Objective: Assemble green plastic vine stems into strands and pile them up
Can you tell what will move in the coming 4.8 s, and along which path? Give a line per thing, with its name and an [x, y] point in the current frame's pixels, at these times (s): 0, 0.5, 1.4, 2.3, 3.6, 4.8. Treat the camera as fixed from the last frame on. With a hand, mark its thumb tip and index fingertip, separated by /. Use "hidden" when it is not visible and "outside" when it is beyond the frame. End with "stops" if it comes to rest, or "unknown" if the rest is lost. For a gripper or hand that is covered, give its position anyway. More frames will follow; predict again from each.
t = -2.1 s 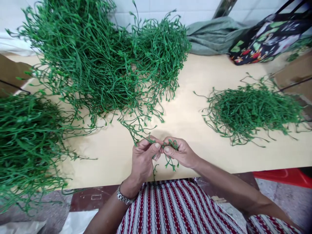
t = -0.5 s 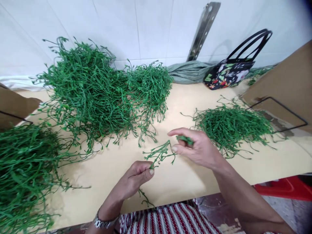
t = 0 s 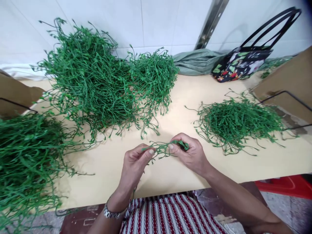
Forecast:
green plastic vine strand bunch: [179, 145] [173, 152] [172, 162] [170, 167] [166, 164] [164, 157]
left hand: [153, 149]/[154, 148] [155, 157]/[156, 152] [159, 163]/[161, 165] [153, 169]/[156, 175] [156, 159]/[156, 161] [157, 156]/[157, 160]
right hand: [169, 145]/[172, 147] [165, 152]/[169, 154] [164, 165]/[162, 162] [169, 166]/[172, 170] [164, 161]/[157, 158] [159, 158]/[160, 158]

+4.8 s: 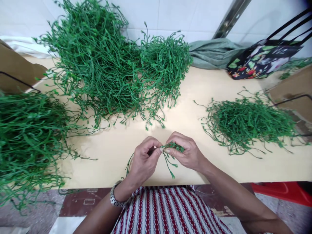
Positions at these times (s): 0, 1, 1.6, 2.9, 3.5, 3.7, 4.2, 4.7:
green plastic vine strand bunch: [171, 150] [173, 162] [185, 162] [167, 157] [169, 156] [170, 158] [174, 156] [164, 156]
left hand: [163, 148]/[163, 151] [168, 165]/[157, 169] [157, 171]/[145, 176] [158, 155]/[155, 160] [163, 168]/[160, 165] [161, 168]/[159, 174] [160, 171]/[156, 178] [159, 156]/[158, 161]
right hand: [165, 150]/[166, 150] [167, 168]/[176, 167] [177, 175]/[180, 176] [156, 162]/[159, 161] [161, 167]/[162, 162] [159, 171]/[163, 166] [165, 163]/[167, 165] [157, 155]/[157, 154]

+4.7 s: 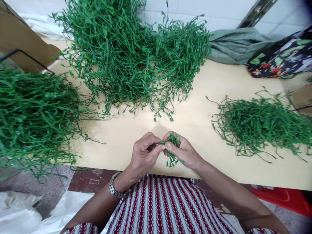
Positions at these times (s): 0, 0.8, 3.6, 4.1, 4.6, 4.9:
green plastic vine strand bunch: [172, 146] [172, 151] outside hidden hidden hidden
left hand: [167, 145]/[166, 150] [165, 146]/[166, 150] outside unknown
right hand: [166, 144]/[165, 144] [163, 153]/[163, 152] unknown

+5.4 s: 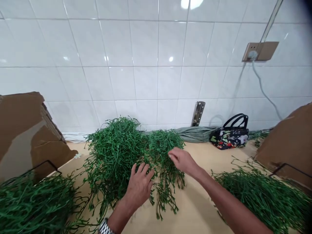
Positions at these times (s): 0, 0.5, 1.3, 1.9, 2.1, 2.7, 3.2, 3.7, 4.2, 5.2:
bunch of green plastic vine stems: hidden hidden hidden hidden hidden [178, 219] outside outside outside outside
left hand: [151, 180]/[155, 172] [133, 178]/[132, 167] [158, 160]/[154, 157] [130, 148]/[124, 141] [112, 146]/[118, 141] [172, 204]/[181, 189] [166, 222]/[161, 202] outside outside outside
right hand: [171, 155]/[168, 158] [162, 128]/[163, 127] [165, 117]/[162, 120] [160, 144]/[159, 146] [158, 143]/[160, 141] [157, 160]/[158, 164] [176, 223]/[179, 229] [191, 229]/[186, 226] outside outside

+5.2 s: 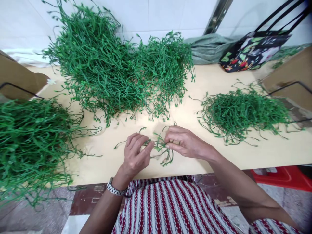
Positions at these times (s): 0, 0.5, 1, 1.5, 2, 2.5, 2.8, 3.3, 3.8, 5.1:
bunch of green plastic vine stems: [162, 146] [163, 148] [165, 149] [159, 149] [152, 147] [154, 147] [152, 144] [149, 139] [155, 141] [162, 147]
left hand: [149, 146]/[156, 145] [155, 149]/[158, 148] [158, 154]/[164, 155] [154, 149]/[159, 149] [149, 146]/[151, 138] [153, 148]/[155, 146] [151, 142]/[149, 145] [152, 145]/[152, 145] [155, 147]/[155, 151] [158, 155]/[155, 162]
right hand: [166, 145]/[166, 146] [166, 145]/[166, 147] [168, 142]/[163, 144] [165, 148]/[156, 145] [169, 149]/[161, 146] [157, 146]/[153, 136] [159, 150]/[153, 138] [161, 144]/[155, 138] [159, 148]/[155, 146] [159, 156]/[155, 161]

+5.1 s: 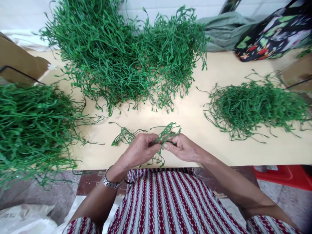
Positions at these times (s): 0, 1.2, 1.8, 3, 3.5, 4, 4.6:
bunch of green plastic vine stems: [165, 138] [172, 141] [165, 136] [169, 137] [168, 138] [170, 147] [156, 133]
left hand: [159, 146]/[156, 152] [168, 152]/[165, 154] [161, 147]/[156, 153] [164, 150]/[159, 153] [166, 143]/[166, 151] [155, 151]/[162, 156] [165, 143]/[163, 146]
right hand: [161, 146]/[157, 151] [171, 149]/[177, 158] [164, 148]/[160, 147] [172, 144]/[174, 149] [164, 146]/[165, 146] [170, 149]/[173, 154] [179, 143]/[176, 149]

